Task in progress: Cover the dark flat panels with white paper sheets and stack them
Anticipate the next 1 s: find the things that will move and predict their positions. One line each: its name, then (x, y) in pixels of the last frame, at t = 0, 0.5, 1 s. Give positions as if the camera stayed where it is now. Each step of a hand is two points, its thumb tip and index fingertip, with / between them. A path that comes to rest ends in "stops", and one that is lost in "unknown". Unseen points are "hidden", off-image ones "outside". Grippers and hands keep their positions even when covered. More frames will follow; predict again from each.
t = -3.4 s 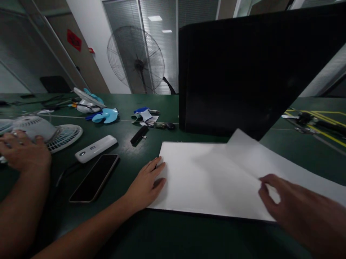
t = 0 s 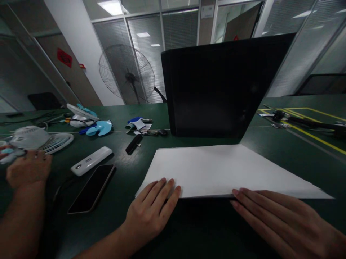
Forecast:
white paper sheet: (216, 170) (296, 209) outside
dark-edged flat panel with white face: (216, 174) (301, 215) outside
left hand: (170, 201)/(180, 189) (231, 213)/(226, 211) (297, 187)/(295, 182)

